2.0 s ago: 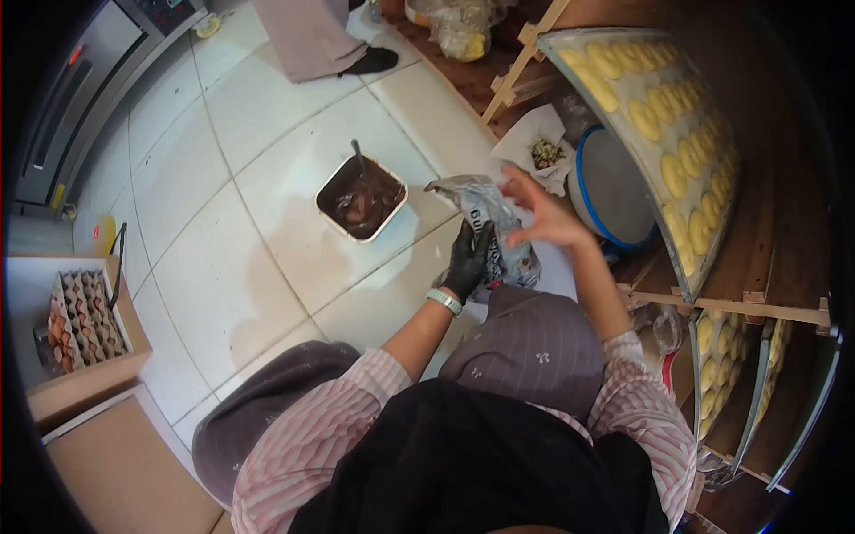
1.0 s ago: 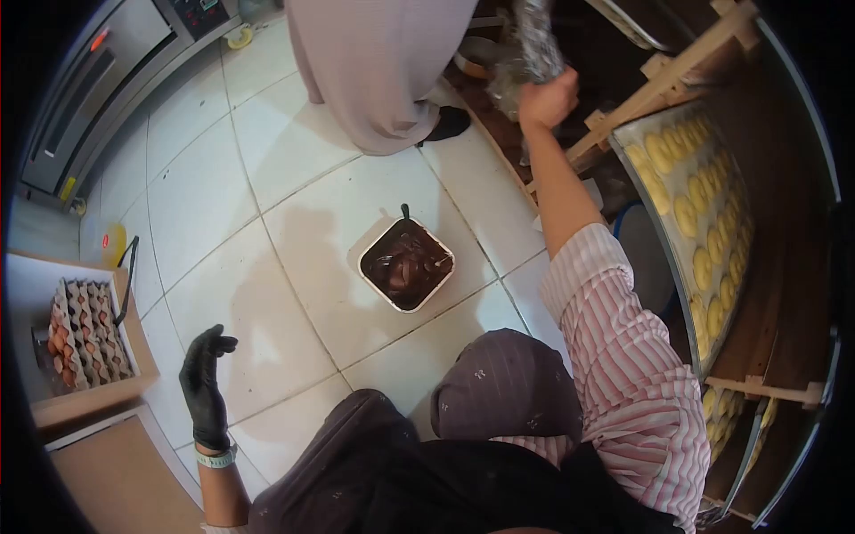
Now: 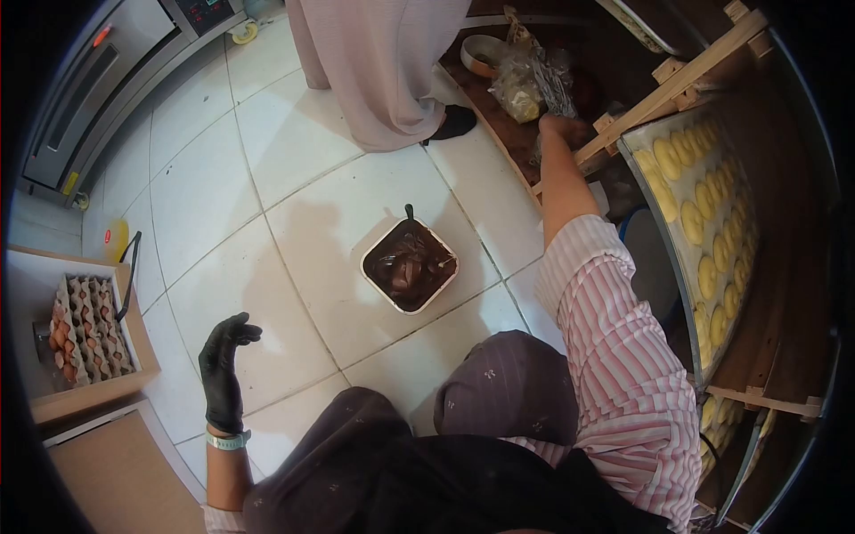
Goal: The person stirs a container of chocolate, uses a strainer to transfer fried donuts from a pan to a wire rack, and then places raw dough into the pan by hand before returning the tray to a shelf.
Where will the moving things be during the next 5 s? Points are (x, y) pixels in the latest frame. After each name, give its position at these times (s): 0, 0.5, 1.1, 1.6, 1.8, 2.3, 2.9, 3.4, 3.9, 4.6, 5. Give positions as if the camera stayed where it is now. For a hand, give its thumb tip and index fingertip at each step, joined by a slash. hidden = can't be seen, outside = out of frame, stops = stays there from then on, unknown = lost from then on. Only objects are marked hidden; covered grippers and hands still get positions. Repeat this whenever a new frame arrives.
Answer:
silver printed plastic bag: (556, 99) (544, 121) stops
metal spoon: (410, 223) (410, 223) (410, 222) (414, 285) (416, 264) (409, 275) (424, 255) (429, 259) (410, 276) (414, 262) (446, 248)
left hand: (230, 331)/(246, 318) (229, 350)/(244, 333) (349, 307)/(356, 300) (377, 296)/(382, 290) stops
right hand: (549, 116)/(584, 128) (511, 146)/(522, 151) (407, 212)/(406, 198) (428, 285)/(422, 282) (427, 269)/(423, 267) (416, 276)/(412, 274) (423, 254)/(431, 256) (434, 259)/(437, 261) (410, 268)/(411, 273) (414, 268)/(415, 266) (438, 266)/(447, 218)

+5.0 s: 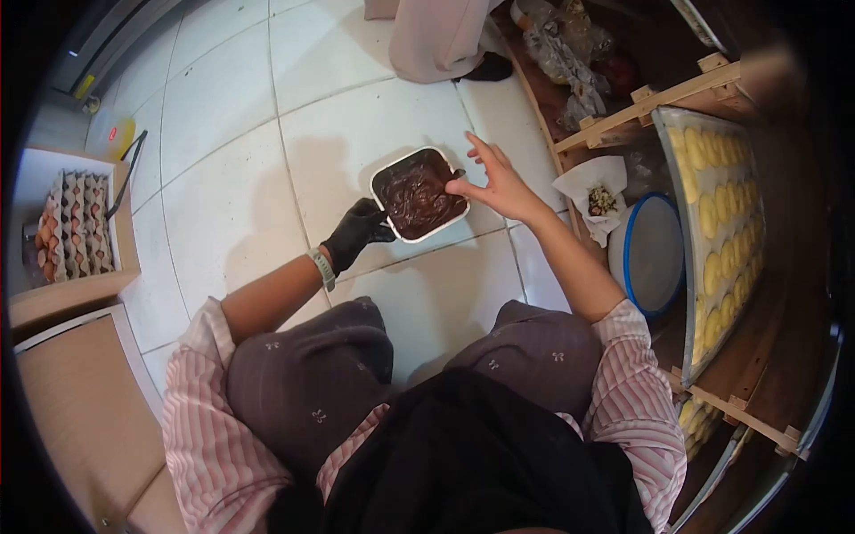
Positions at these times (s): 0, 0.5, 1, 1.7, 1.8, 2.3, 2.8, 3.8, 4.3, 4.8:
square container of chocolate: (419, 195) (464, 155) hidden hidden hidden hidden hidden hidden hidden hidden
left hand: (384, 208)/(387, 208) (388, 140)/(399, 146) unknown
right hand: (452, 183)/(469, 142) (586, 95)/(530, 133) unknown

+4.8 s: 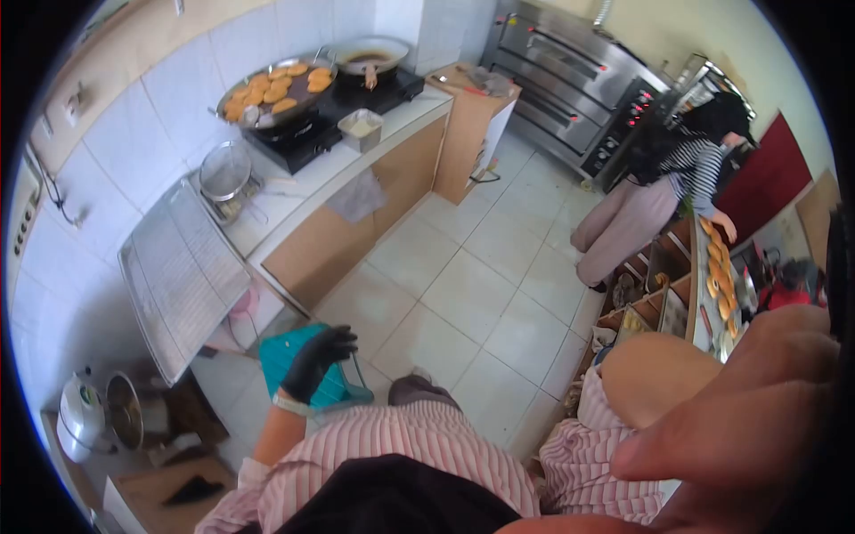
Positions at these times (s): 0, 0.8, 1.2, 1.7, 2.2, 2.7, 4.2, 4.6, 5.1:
wooden stick: hidden (275, 164) (272, 169) (304, 60) (304, 59) (304, 54) hidden (268, 169) (268, 169)
metal mesh strainer: (224, 170) (224, 170) (224, 170) (224, 170) (224, 170) (224, 170) (196, 178) (301, 33) (321, 61)
left hand: (329, 335)/(348, 329) (291, 309)/(297, 303) (311, 286)/(309, 281) (315, 263)/(314, 260) (323, 272)/(312, 272) (336, 294)/(326, 291) (200, 176)/(199, 164) (217, 157)/(217, 147) (208, 235)/(206, 229)
right hand: (581, 417)/(608, 411) (295, 194)/(292, 183) (286, 186)/(284, 182) (333, 61)/(334, 64) (311, 56)/(314, 56) (321, 45)/(323, 47) (228, 163)/(230, 169) (316, 43)/(316, 38) (334, 49)/(337, 51)

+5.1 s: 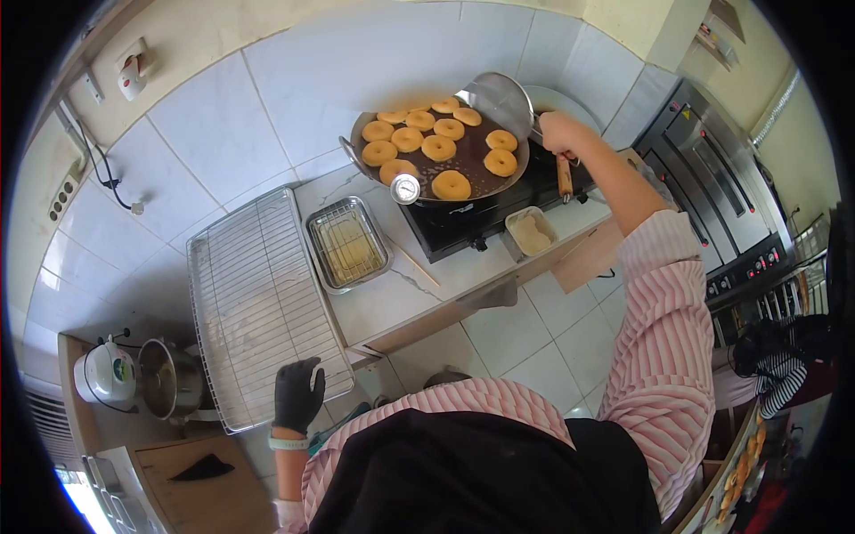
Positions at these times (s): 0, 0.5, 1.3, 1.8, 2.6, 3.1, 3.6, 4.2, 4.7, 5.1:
metal mesh strainer: (500, 105) (473, 149) (453, 123) (459, 89) (302, 144) (344, 231) (342, 221) (343, 208) (342, 232) (341, 223)
batch of six fried donuts: (461, 131) (461, 131) (451, 120) (456, 86) (293, 158) (330, 225) (335, 222) (334, 218) (325, 240) (326, 230)
left hand: (322, 374)/(319, 362) (328, 398)/(325, 389) (346, 396)/(344, 387) (345, 393)/(343, 385) (334, 401)/(331, 393) (311, 428)/(308, 423) (308, 432)/(305, 427) (315, 432)/(310, 426) stops
right hand: (552, 142)/(554, 147) (525, 165)/(533, 168) (504, 163)/(514, 166) (513, 146)/(514, 150) (398, 196)/(394, 204) (379, 288)/(381, 287) (381, 287)/(382, 280) (385, 280)/(385, 271) (378, 287)/(379, 283) (379, 284)/(380, 275)

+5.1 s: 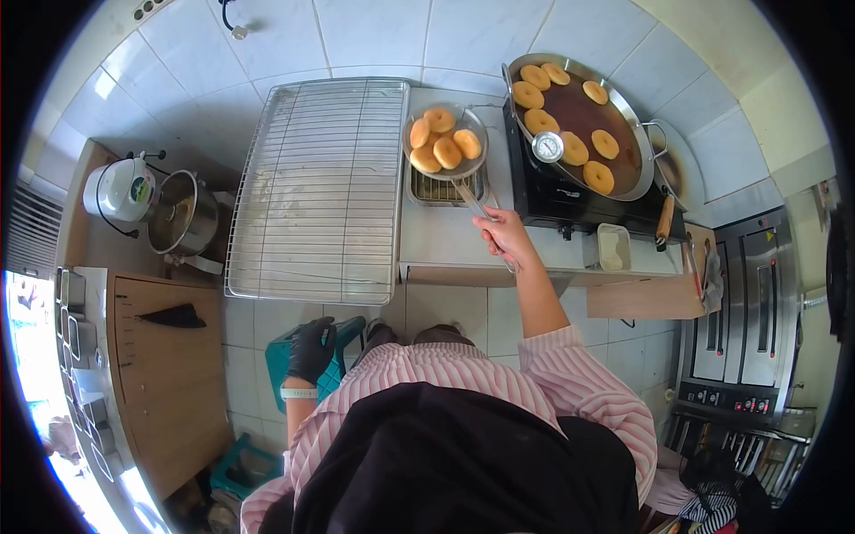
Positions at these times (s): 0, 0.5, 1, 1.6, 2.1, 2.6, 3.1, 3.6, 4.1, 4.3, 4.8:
metal mesh strainer: (445, 142) (448, 129) (440, 151) (447, 148) (344, 165) (466, 22) (644, 147) (593, 143) (573, 102) (578, 97) (602, 95)
batch of six fried donuts: (442, 140) (429, 126) (427, 145) (439, 129) (340, 182) (315, 193) stops
batch of five fried donuts: (538, 101) (538, 101) (538, 101) (538, 101) (538, 101) (538, 101) (538, 101) (538, 101) (561, 94) (566, 90) (588, 86)
left hand: (332, 329)/(330, 321) (335, 333)/(334, 325) (335, 334)/(333, 326) (336, 337)/(334, 330) (328, 335)/(328, 327) (336, 326)/(336, 319) (345, 319)/(346, 311) (350, 318)/(350, 312) (350, 324)/(350, 316) (351, 324)/(352, 317) (357, 323)/(357, 315)
right hand: (475, 219)/(476, 211) (475, 221)/(473, 216) (467, 224)/(465, 219) (469, 225)/(467, 221) (419, 234)/(419, 212) (544, 127)/(552, 98) (683, 197)/(685, 198) (659, 194)/(671, 196) (607, 157)/(618, 160) (603, 154)/(612, 159) (632, 162)/(634, 166)

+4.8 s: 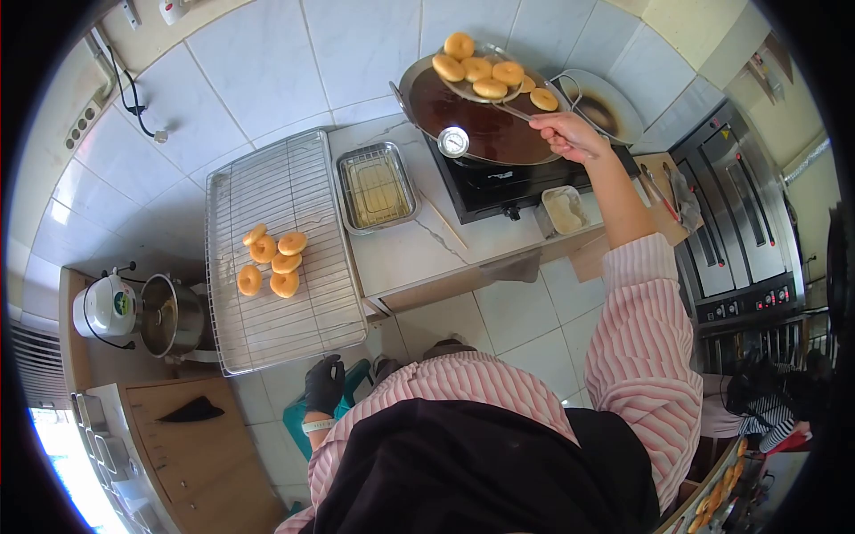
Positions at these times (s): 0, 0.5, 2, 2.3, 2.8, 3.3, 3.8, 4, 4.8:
metal mesh strainer: (480, 72) (506, 42) (322, 111) (339, 167) (364, 174) (356, 161) (362, 168) (358, 152) (363, 171)
batch of five fried donuts: (476, 68) (512, 34) (333, 100) (347, 161) (370, 171) (355, 162) (363, 163) (365, 150) (371, 164)
left hand: (340, 365)/(339, 358) (342, 365)/(341, 359) (342, 370)/(339, 363) (331, 386)/(328, 381) (335, 388)/(331, 381) (335, 383)/(331, 377) (335, 382)/(333, 377) stops
right hand: (534, 122)/(538, 124) (556, 117)/(560, 118) (440, 158)/(430, 152) (404, 233)/(402, 217) (415, 235)/(418, 221) (406, 227)/(410, 210) (409, 236)/(411, 222) (408, 229)/(410, 212) (411, 230)/(413, 214)

